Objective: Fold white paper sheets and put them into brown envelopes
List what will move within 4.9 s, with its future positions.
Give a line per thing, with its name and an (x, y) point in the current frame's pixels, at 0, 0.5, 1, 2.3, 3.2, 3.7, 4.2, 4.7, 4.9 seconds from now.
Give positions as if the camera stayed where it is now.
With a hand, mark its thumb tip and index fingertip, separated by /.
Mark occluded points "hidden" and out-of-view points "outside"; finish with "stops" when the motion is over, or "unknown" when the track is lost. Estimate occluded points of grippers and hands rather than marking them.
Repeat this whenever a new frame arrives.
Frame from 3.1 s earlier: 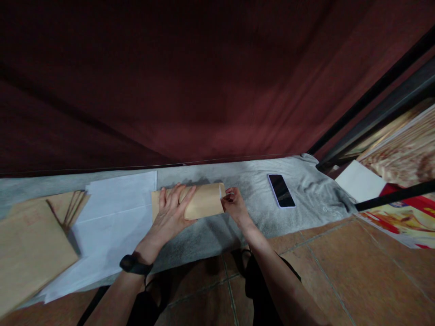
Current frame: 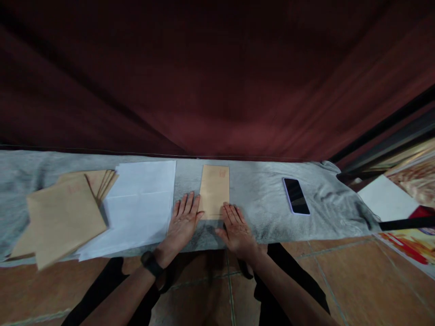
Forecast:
brown envelope: (215, 191) (213, 190) (214, 193) (214, 189) (225, 182) (264, 183) (268, 188) stops
left hand: (199, 212)/(198, 197) (199, 217)/(211, 206) (217, 234)/(219, 214) (207, 212)/(200, 190) (225, 212)/(222, 207) (221, 210)/(219, 207) (214, 209)/(214, 206) (200, 208)/(204, 205) (178, 201)/(181, 194)
right hand: (215, 230)/(220, 208) (212, 204)/(208, 194) (205, 184)/(203, 175) (212, 221)/(212, 204) (236, 203)/(238, 211) (272, 200)/(274, 207) (281, 211)/(282, 216) unknown

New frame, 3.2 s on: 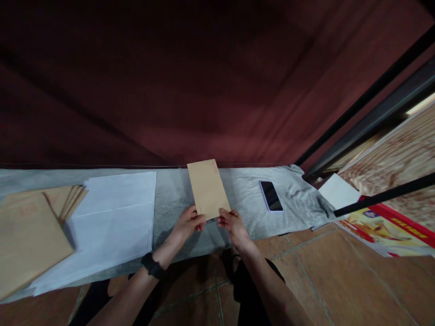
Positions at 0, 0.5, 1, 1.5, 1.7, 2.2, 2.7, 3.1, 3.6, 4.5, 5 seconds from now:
brown envelope: (208, 188) (244, 187) (248, 191) stops
white paper sheet: (106, 221) (106, 221) (106, 221) (106, 221) (106, 221) (115, 217) (117, 220) (139, 221) (182, 204) (192, 203) (192, 204)
left hand: (209, 217)/(206, 213) (205, 215)/(203, 213) (199, 215)/(199, 213) (184, 216)/(189, 214) (160, 211)/(164, 205) (149, 224)/(133, 207) (160, 239)/(143, 212) (176, 242)/(167, 214) (162, 215)/(157, 204) (167, 216)/(177, 206) (169, 240)/(185, 222)
right hand: (219, 207)/(221, 215) (252, 201)/(254, 207) (260, 211)/(261, 215) unknown

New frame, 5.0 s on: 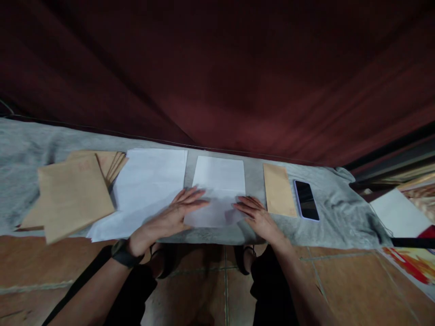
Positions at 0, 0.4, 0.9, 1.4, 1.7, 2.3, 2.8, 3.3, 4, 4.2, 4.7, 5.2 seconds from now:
white paper sheet: (217, 190) (218, 192) (220, 183) (220, 182) (220, 182) (220, 181) stops
left hand: (191, 220)/(208, 206) (195, 221)/(205, 218) (200, 194)/(200, 193) (197, 186)/(194, 189) (196, 187)/(193, 187) (197, 184)/(193, 182) (198, 178)/(193, 178) (199, 172)/(194, 174) (200, 171)/(195, 170) (211, 172)/(208, 164) (221, 180)/(216, 168) (209, 178)/(203, 166)
right hand: (245, 216)/(232, 206) (249, 220)/(230, 214) (241, 197)/(238, 197) (241, 190)/(241, 195) (242, 191)/(242, 195) (241, 187)/(243, 191) (241, 180)/(244, 182) (242, 177)/(244, 178) (215, 183)/(218, 172) (217, 183)/(219, 172) (224, 181)/(226, 170) (240, 181)/(245, 171)

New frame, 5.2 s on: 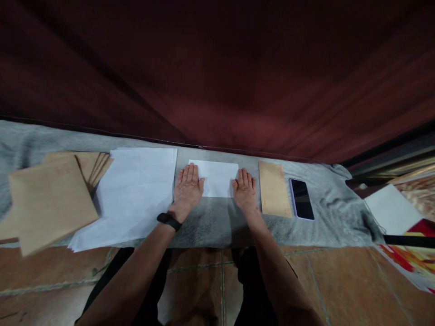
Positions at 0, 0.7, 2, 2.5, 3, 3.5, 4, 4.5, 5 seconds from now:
white paper sheet: (213, 179) (212, 179) (213, 179) (224, 168) (221, 183) (217, 191) stops
left hand: (202, 179)/(196, 167) (212, 179)/(213, 166) (197, 183)/(188, 170) (198, 165)/(198, 160) (207, 189)/(205, 173) (197, 189)/(196, 170) (221, 192)/(221, 177) (223, 208)/(223, 188) (212, 209)/(219, 195)
right hand: (235, 181)/(240, 171) (213, 175)/(215, 166) (216, 198)/(217, 183) (232, 179)/(228, 171) (243, 186)/(244, 182) (240, 187)/(237, 177) (218, 195)/(217, 180) (226, 190)/(228, 177) (232, 190)/(237, 178)

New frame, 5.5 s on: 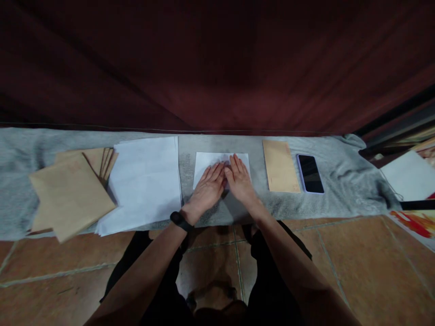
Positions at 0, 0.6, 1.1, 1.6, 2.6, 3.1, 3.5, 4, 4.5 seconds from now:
white paper sheet: (222, 171) (222, 170) (223, 171) (223, 170) (222, 170) (222, 170) (222, 171) (214, 151) (217, 170)
left hand: (223, 183)/(226, 170) (221, 173)/(221, 159) (212, 169)/(205, 157) (218, 170)/(219, 156) (218, 178)/(220, 163) (208, 175)/(204, 162) (204, 170)/(196, 158) (195, 156)/(193, 157) (213, 190)/(220, 188)
right hand: (227, 171)/(229, 158) (224, 170)/(225, 159) (240, 167)/(245, 157) (221, 166)/(223, 156) (226, 176)/(225, 163) (235, 176)/(237, 163) (234, 176)/(237, 163) (240, 166)/(244, 152) (242, 181)/(232, 166)

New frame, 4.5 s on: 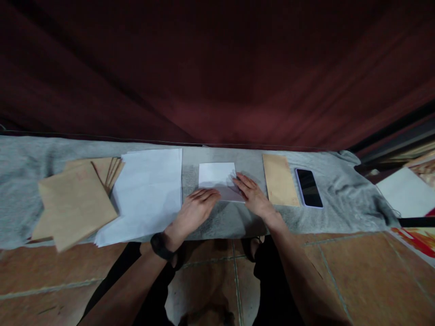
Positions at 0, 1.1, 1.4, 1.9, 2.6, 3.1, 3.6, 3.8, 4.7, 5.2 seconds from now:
left hand: (215, 201)/(222, 200) (207, 185)/(204, 193) (205, 183)/(204, 189) (203, 182)/(203, 188) (203, 181)/(201, 182) (204, 182)/(203, 184) (206, 185)/(202, 185) (205, 185)/(202, 184) (228, 190)/(220, 176) (217, 192)/(209, 178)
right hand: (243, 194)/(233, 179) (237, 185)/(237, 189) (236, 181)/(237, 185) (235, 178)/(238, 182) (235, 176)/(239, 180) (237, 179)/(241, 180) (238, 183)/(241, 182) (225, 184)/(225, 179) (221, 193)/(219, 178) (233, 187)/(236, 174)

